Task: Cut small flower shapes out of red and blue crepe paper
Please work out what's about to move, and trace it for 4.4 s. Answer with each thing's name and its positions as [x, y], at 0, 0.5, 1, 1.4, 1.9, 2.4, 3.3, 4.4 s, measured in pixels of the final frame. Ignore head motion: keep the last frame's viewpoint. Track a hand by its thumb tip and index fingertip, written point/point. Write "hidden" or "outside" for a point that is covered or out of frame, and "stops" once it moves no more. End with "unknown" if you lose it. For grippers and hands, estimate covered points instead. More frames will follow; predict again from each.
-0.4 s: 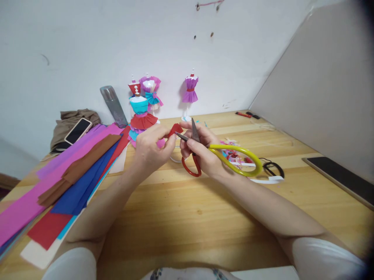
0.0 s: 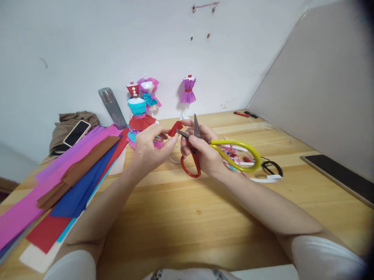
scissors with red and yellow handles: [198, 142] [195, 142] [193, 144] [191, 143] [191, 142] [179, 176] [180, 190] [180, 190]
small red crepe paper piece: [175, 128] [172, 131] [172, 131] [172, 131] [168, 130] [154, 124] [171, 137] [175, 143]
left hand: [175, 135]/[175, 135] [173, 136]/[175, 140] [174, 136]/[176, 140] [170, 135]/[171, 144] [170, 133]/[170, 138] [158, 124]/[156, 130] [171, 140]/[169, 146] [180, 146]/[173, 153]
right hand: [187, 135]/[180, 123] [184, 136]/[176, 126] [179, 139]/[174, 128] [178, 139]/[175, 127] [177, 138]/[173, 127] [170, 172]/[162, 173] [183, 177]/[166, 176] [180, 140]/[182, 143]

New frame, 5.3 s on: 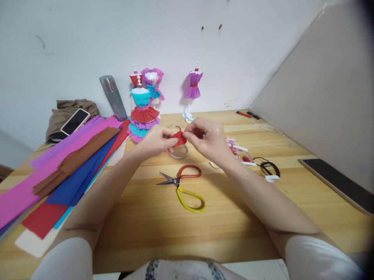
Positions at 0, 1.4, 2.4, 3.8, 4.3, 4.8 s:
left hand: [180, 142]/[175, 148] [188, 134]/[181, 139] [180, 135]/[177, 140] [181, 134]/[180, 140] [183, 134]/[180, 141] [185, 136]/[182, 138]

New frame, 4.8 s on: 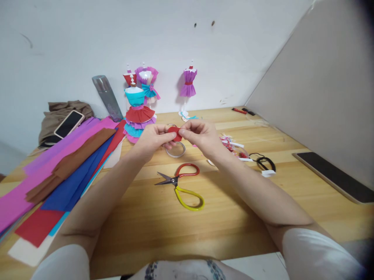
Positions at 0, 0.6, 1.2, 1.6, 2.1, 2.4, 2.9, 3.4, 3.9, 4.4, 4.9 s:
scissors with red and yellow handles: [176, 184] [176, 184] [176, 184] [176, 184] [176, 184] [176, 184] [176, 184] [176, 185] [174, 192] [167, 176] [186, 127]
small red crepe paper piece: [175, 134] [176, 140] [174, 130] [175, 134] [178, 134] [177, 131] [174, 130] [161, 120] [160, 122] [153, 117] [155, 117]
left hand: [181, 135]/[178, 137] [179, 141]/[174, 144] [185, 134]/[180, 136] [178, 137]/[179, 140] [179, 135]/[176, 143] [188, 134]/[183, 133] [179, 132]/[176, 137] [167, 123]/[163, 127] [164, 124]/[162, 128] [159, 119]/[156, 124] [161, 120]/[157, 126]
right hand: [176, 132]/[180, 135] [176, 136]/[181, 138] [177, 128]/[183, 132] [177, 131]/[178, 137] [180, 130]/[185, 133] [181, 127]/[186, 131] [182, 124]/[185, 130] [189, 185]/[178, 178] [184, 200]/[169, 184] [174, 177]/[166, 174] [191, 138]/[174, 132]

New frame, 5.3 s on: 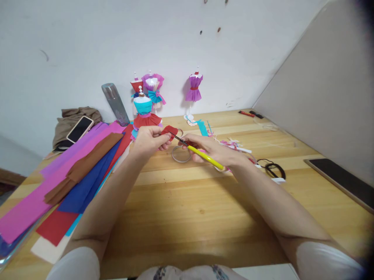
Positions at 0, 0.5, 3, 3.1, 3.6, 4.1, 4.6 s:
scissors with red and yellow handles: [188, 145] [185, 147] [185, 147] [186, 147] [187, 147] [198, 133] [196, 136]
small red crepe paper piece: [169, 133] [170, 135] [169, 135] [169, 135] [169, 135] [179, 145] [181, 147]
left hand: [175, 135]/[171, 140] [171, 138]/[172, 142] [170, 139]/[168, 144] [170, 139]/[168, 144] [169, 138]/[168, 144] [180, 148]/[178, 154] [185, 151]/[180, 157]

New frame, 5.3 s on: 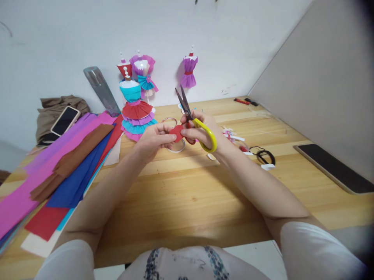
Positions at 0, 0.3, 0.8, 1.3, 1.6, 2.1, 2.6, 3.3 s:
scissors with red and yellow handles: [192, 121] [192, 121] [192, 119] [185, 132] [182, 135] stops
small red crepe paper piece: [176, 133] [177, 133] [176, 132] [160, 117] [161, 118] stops
left hand: [181, 138]/[176, 134] [181, 138]/[175, 134] [178, 137]/[174, 134] [165, 122]/[154, 121] [168, 124]/[157, 123] stops
right hand: [176, 133]/[183, 123] [177, 133]/[183, 123] [176, 130]/[183, 122] [179, 137]/[171, 138] [173, 141]/[168, 141] [171, 142]/[169, 142] [170, 141]/[169, 142] [169, 144]/[172, 144]

